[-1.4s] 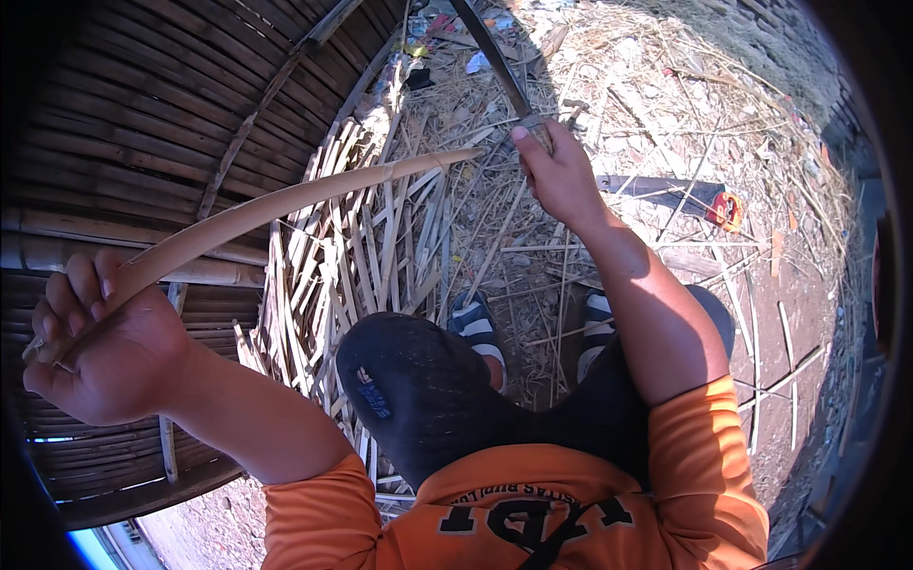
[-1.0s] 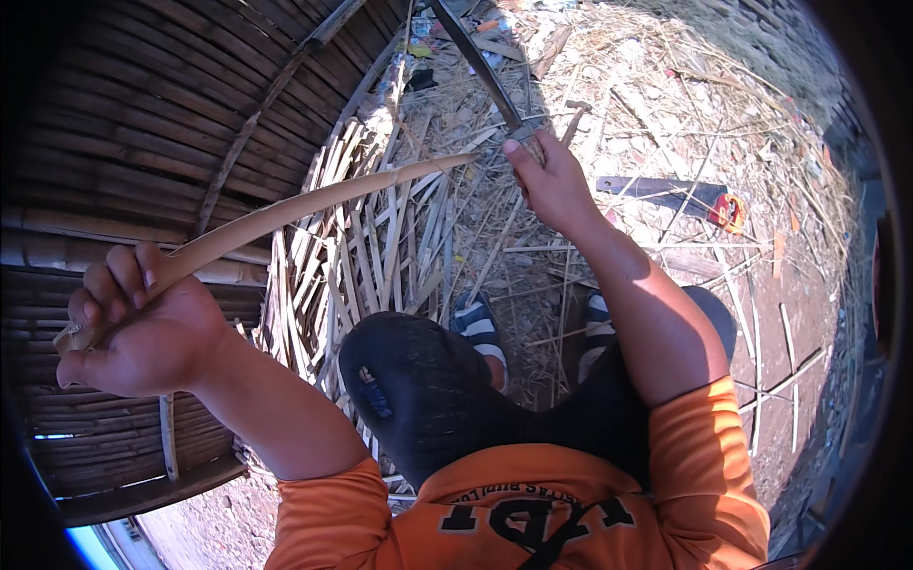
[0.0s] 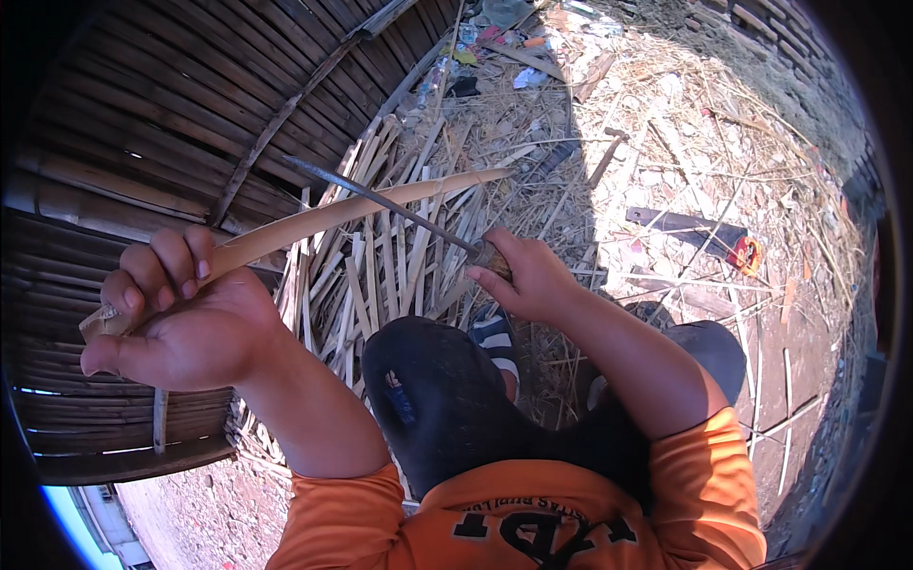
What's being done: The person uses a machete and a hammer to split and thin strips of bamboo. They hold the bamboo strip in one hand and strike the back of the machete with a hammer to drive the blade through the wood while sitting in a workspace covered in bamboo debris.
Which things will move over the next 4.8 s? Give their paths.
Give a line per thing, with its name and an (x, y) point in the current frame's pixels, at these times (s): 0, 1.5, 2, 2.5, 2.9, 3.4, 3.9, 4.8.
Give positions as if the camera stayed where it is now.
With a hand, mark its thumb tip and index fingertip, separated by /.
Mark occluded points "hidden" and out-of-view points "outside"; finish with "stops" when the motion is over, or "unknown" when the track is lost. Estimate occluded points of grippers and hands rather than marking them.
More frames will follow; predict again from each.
long flat bamboo strip: (314, 221) (315, 219) (322, 223) (326, 224) (328, 220) (332, 218) stops
machete with wooden handle: (404, 212) (424, 206) (407, 214) (418, 217) (449, 206) (452, 204) (453, 204) (462, 198)
left hand: (85, 381)/(143, 300) (91, 337)/(145, 306) (95, 354)/(146, 313) (92, 370)/(145, 317) (92, 352)/(145, 303) (99, 343)/(148, 303) (98, 348)/(150, 307) (98, 347)/(153, 319)
right hand: (471, 276)/(484, 245) (471, 261)/(481, 248) (463, 267)/(481, 248) (473, 263)/(497, 249) (475, 253)/(496, 250) (473, 249)/(492, 250) (478, 249)/(498, 244) (492, 240)/(511, 233)

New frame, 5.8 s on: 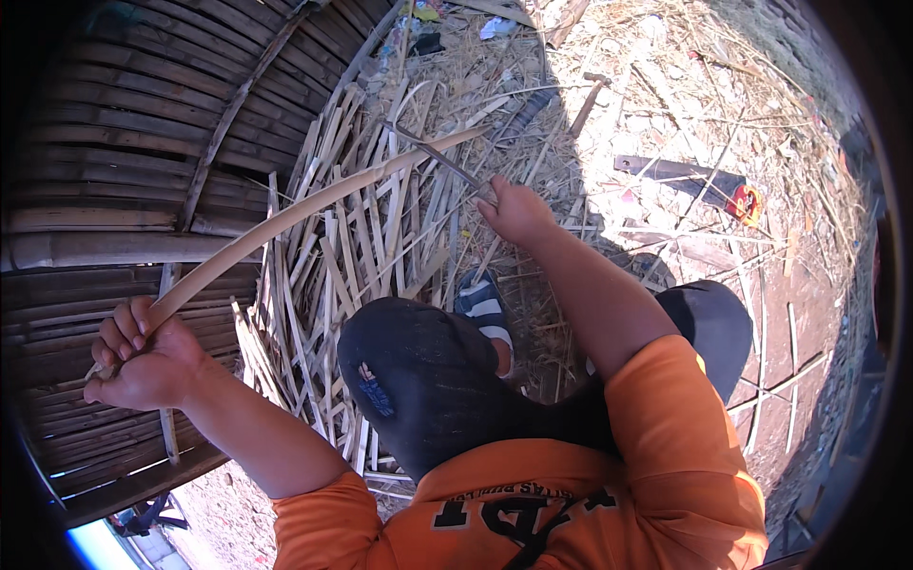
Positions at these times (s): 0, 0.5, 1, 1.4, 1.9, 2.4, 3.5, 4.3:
long flat bamboo strip: (292, 214) (309, 203) (361, 185) (379, 194) (377, 207) (408, 207) (420, 217) (398, 223)
machete with wooden handle: (448, 164) (416, 151) (452, 108) (436, 158) (405, 200) (429, 178) (440, 166) (429, 190)
left hand: (83, 401)/(108, 367) (129, 420)/(131, 424) (319, 403)/(335, 398) (353, 433)/(364, 444) (359, 443)/(377, 460) (358, 456)/(368, 469) (355, 461)/(372, 480) (353, 465)/(365, 488)
right hand: (471, 205)/(490, 196) (475, 192)/(496, 172) (536, 159)/(561, 135) (526, 203)/(550, 173) (511, 232)/(529, 194) (518, 229)/(527, 193) (527, 211)/(542, 183) (519, 231)/(533, 199)

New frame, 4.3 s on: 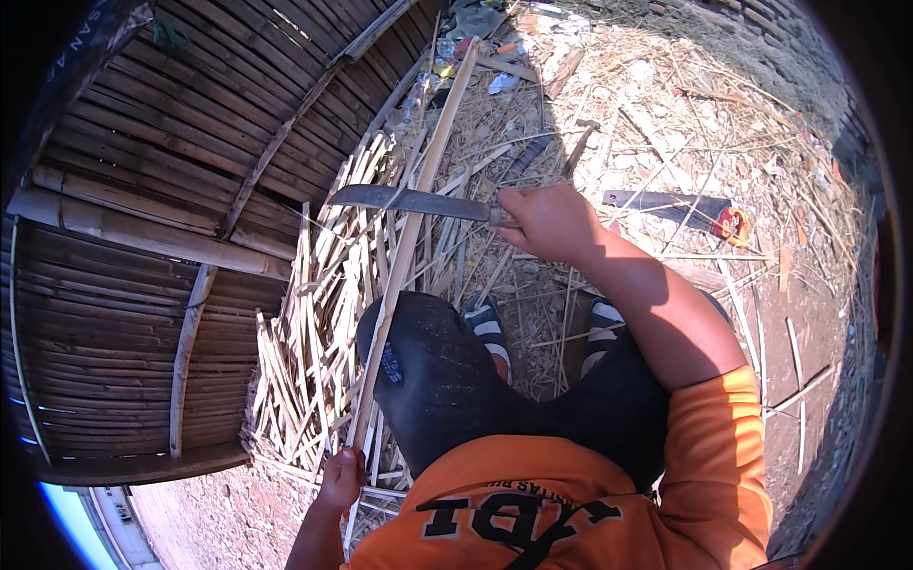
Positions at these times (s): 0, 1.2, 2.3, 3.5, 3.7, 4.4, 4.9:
long flat bamboo strip: (409, 239) (423, 240) (434, 240) (434, 241) (435, 244) (454, 250) (446, 250)
machete with wooden handle: (431, 204) (482, 136) (531, 115) (640, 115) (645, 106) (479, 163) (469, 160)
left hand: (349, 447)/(357, 475) (336, 457)/(342, 480) (324, 455)/(326, 475) (323, 463)/(327, 484) (329, 463)/(335, 484) (360, 435)/(368, 463) (368, 439)/(374, 462)
right hand: (500, 237)/(511, 212) (527, 194)/(538, 177) (576, 157)/(588, 146) (633, 149)/(647, 152) (635, 142)/(644, 149) (544, 206)/(540, 186) (545, 193)/(540, 175)

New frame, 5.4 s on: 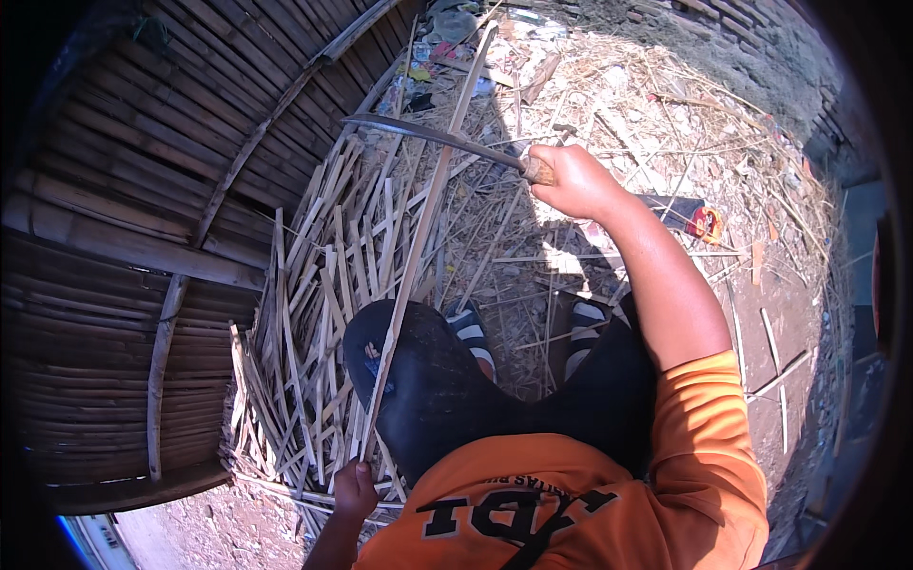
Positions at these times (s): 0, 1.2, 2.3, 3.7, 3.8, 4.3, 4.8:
long flat bamboo strip: (422, 237) (433, 252) (431, 254) (420, 265) (423, 269) (421, 258) (425, 277)
machete with wooden handle: (459, 144) (435, 237) (459, 224) (444, 211) (456, 228) (464, 157) (665, 107)
left hand: (363, 461)/(366, 476) (355, 478)/(354, 489) (347, 474)/(344, 481) (341, 481)/(340, 488) (337, 482)/(337, 488) (342, 475)/(340, 483) (347, 492)/(345, 499)
right hand: (539, 188)/(535, 172) (531, 204)/(527, 185) (550, 186)/(550, 170) (543, 196)/(546, 180) (546, 183)/(550, 171) (544, 195)/(548, 179) (641, 142)/(646, 148)

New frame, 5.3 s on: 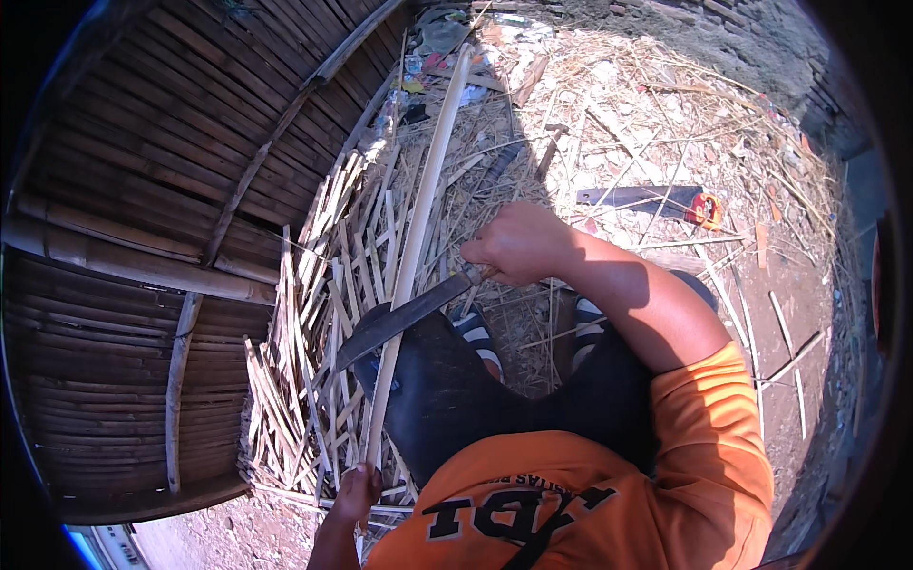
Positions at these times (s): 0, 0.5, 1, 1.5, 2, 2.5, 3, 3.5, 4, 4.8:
long flat bamboo strip: (412, 254) (432, 251) (426, 248) (427, 281) (406, 224) (430, 238) (437, 240) (434, 244) (438, 248) (432, 263)
machete with wooden handle: (417, 309) (422, 294) (439, 180) (529, 106) (541, 72) (418, 269) (428, 272) (470, 138) (512, 100) (449, 237)
left hand: (362, 461)/(372, 486) (368, 463)/(374, 480) (363, 461)/(363, 474) (355, 475)/(351, 477) (365, 470)/(364, 479) (383, 460)/(386, 473) (377, 459)/(381, 474) (365, 461)/(369, 479) (362, 463)/(364, 478) (360, 470)/(362, 485)
right hand: (503, 260)/(487, 240) (512, 232)/(496, 209) (526, 203)/(517, 186) (560, 172)/(564, 163) (553, 142)/(560, 138) (515, 234)/(508, 216) (525, 219)/(514, 200) (542, 180)/(535, 164) (571, 154)/(568, 139) (541, 184)/(538, 169)

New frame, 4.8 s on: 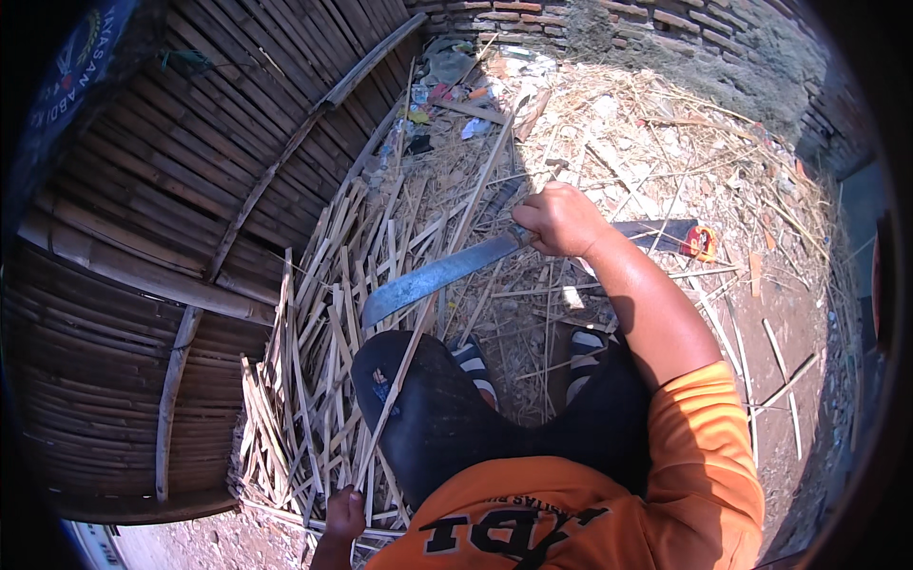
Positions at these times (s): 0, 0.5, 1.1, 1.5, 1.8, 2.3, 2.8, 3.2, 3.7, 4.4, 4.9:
long flat bamboo strip: (432, 292) (436, 288) (433, 296) (433, 287) (422, 288) (421, 292) (464, 309) (455, 285) (436, 275) (427, 293) (433, 297)
machete with wooden handle: (451, 268) (451, 275) (526, 128) (447, 301) (524, 124) (527, 128) (608, 124) (575, 97) (479, 169) (415, 325) (455, 195)
left hand: (355, 491)/(356, 506) (358, 491)/(359, 503) (353, 493)/(352, 505) (358, 489)/(360, 505) (353, 495)/(353, 510) (349, 496)/(351, 508) (353, 505)/(350, 508) (366, 495)/(366, 509) (376, 466)/(384, 491) (364, 463)/(377, 496) (364, 460)/(376, 493)
right hand: (541, 219)/(538, 204) (544, 219)/(541, 203) (577, 182)/(580, 172) (535, 237)/(531, 223) (573, 185)/(575, 171) (570, 185)/(569, 176) (605, 173)/(612, 167) (596, 173)/(596, 164) (542, 219)/(537, 206) (507, 268)/(496, 249) (516, 233)/(516, 217)

